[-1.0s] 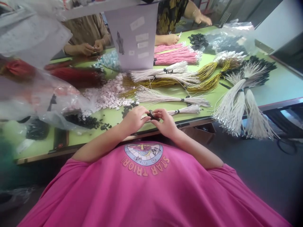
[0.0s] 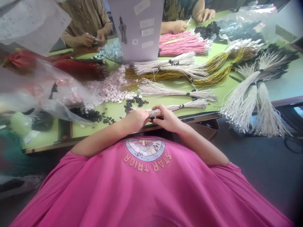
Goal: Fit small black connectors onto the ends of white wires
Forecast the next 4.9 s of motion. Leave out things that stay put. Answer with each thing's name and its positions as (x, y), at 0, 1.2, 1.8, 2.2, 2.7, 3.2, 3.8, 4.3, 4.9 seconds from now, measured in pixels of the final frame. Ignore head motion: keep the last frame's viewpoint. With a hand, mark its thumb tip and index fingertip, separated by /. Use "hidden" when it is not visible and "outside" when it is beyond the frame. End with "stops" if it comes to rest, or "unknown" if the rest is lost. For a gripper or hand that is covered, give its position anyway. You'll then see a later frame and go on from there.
black tape roll: (153, 119) (154, 122) (155, 122) (164, 121) (175, 117) (159, 114) (156, 112) (163, 95) (159, 113)
white wire bundle with black connectors: (152, 112) (152, 113) (160, 110) (164, 109) (161, 109) (164, 103) (164, 101) (166, 105) (165, 102)
thin black tie strip: (182, 106) (182, 106) (182, 106) (182, 106) (182, 105) (183, 101) (184, 98) (194, 102) (185, 100)
left hand: (151, 120)/(148, 122) (146, 119)/(144, 121) (152, 117)/(151, 119) (159, 111)/(157, 114) (152, 114)/(152, 113) (156, 113)/(156, 111) (157, 102)/(161, 101) (160, 105)/(164, 98) (159, 104)/(159, 92)
right hand: (154, 121)/(152, 111) (156, 118)/(153, 110) (157, 124)/(158, 117) (162, 117)/(161, 119) (176, 109)/(174, 112) (159, 106)/(158, 110) (158, 113)/(156, 112) (161, 108)/(161, 101) (161, 112)/(160, 114)

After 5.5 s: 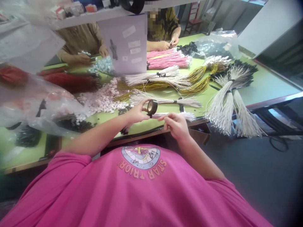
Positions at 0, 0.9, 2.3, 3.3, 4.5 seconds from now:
black tape roll: (152, 107) (148, 124) (167, 66) stops
white wire bundle with black connectors: (156, 116) (154, 113) (155, 98) (142, 101) (136, 110)
thin black tie strip: (171, 109) (170, 109) (169, 93) (143, 84) (129, 93)
left hand: (150, 118)/(152, 100) (152, 116)/(148, 116) (147, 103)/(145, 106) (138, 92)/(142, 89) (126, 101)/(127, 101)
right hand: (161, 119)/(163, 120) (147, 126)/(151, 133) (176, 92)/(171, 99) (134, 105)/(137, 100) (133, 107)/(130, 105)

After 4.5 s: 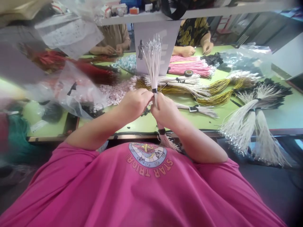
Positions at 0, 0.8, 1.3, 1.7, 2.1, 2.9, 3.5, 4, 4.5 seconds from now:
white wire bundle with black connectors: (158, 108) (154, 111) (156, 124) (170, 115) (177, 115) (169, 111) (165, 114) (175, 112) (190, 116)
thin black tie strip: (154, 91) (146, 98) (146, 118) (159, 107) (165, 108) (159, 99) (158, 102) (159, 109) hidden
left hand: (151, 98)/(150, 99) (142, 97)/(142, 100) (147, 108)/(143, 108) (149, 118)/(149, 119) (141, 109)/(139, 114) (159, 104)/(158, 102) (158, 101)/(157, 104) (157, 105)/(151, 110) (176, 117)/(178, 102)
right hand: (154, 105)/(152, 103) (151, 107)/(148, 106) (151, 125)/(152, 132) (166, 109)/(166, 114) (181, 109)/(176, 116) (164, 105)/(165, 111) (159, 108)/(162, 114) (170, 108)/(176, 113) (178, 111)/(183, 118)

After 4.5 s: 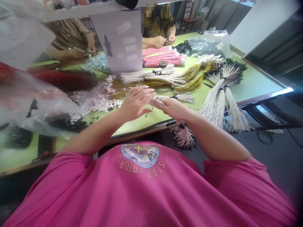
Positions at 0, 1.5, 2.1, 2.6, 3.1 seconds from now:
thin black tie strip: hidden (38, 147) (54, 141) (64, 121) (52, 122)
clear plastic bag of black connectors: (47, 115) (47, 115) (53, 119) (76, 102) (88, 95)
left hand: (154, 111)/(155, 96) (44, 147)/(37, 143) (43, 129)/(45, 134) (48, 106)/(59, 111) (72, 113)/(77, 110)
right hand: (156, 105)/(163, 110) (75, 108)/(74, 101) (62, 108)/(64, 105) (99, 97)/(105, 98) (106, 94)/(112, 96)

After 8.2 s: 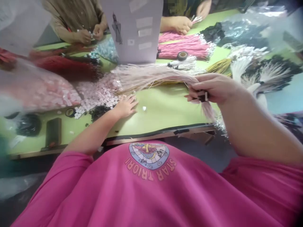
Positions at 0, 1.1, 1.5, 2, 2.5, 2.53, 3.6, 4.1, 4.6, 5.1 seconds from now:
white wire bundle: hidden (186, 104) (188, 110) (168, 115) (167, 114) (167, 114) (169, 113) (170, 116) stops
black wrap with white label: hidden (165, 112) (148, 127) stops
left hand: (136, 111)/(138, 103) (158, 132)/(160, 110) (151, 124)/(151, 124) (136, 131)/(138, 126) (131, 114)/(132, 115) (131, 114)/(132, 115) (141, 123)/(141, 122) (134, 117)/(133, 116) (129, 109)/(129, 110) (134, 115)/(132, 113)

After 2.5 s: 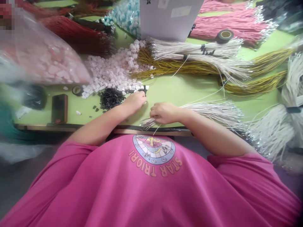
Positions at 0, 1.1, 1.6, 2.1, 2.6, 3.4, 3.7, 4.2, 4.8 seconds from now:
white wire bundle: (192, 110) (195, 109) (199, 114) (197, 114) stops
left hand: (146, 103)/(145, 104) (156, 115)/(155, 114) (149, 107)/(147, 106) (144, 97)/(143, 98) (150, 105)/(148, 102) (148, 99)/(148, 102) (149, 104)/(148, 102) (151, 107)/(151, 105) (143, 97)/(144, 97)
right hand: (157, 119)/(155, 120) (157, 92)/(161, 94) (152, 103)/(154, 103) (156, 103)/(158, 102) (157, 106)/(159, 104) (156, 105)/(157, 105) (155, 105)/(155, 106) (154, 106)/(155, 108) (154, 104)/(152, 102)

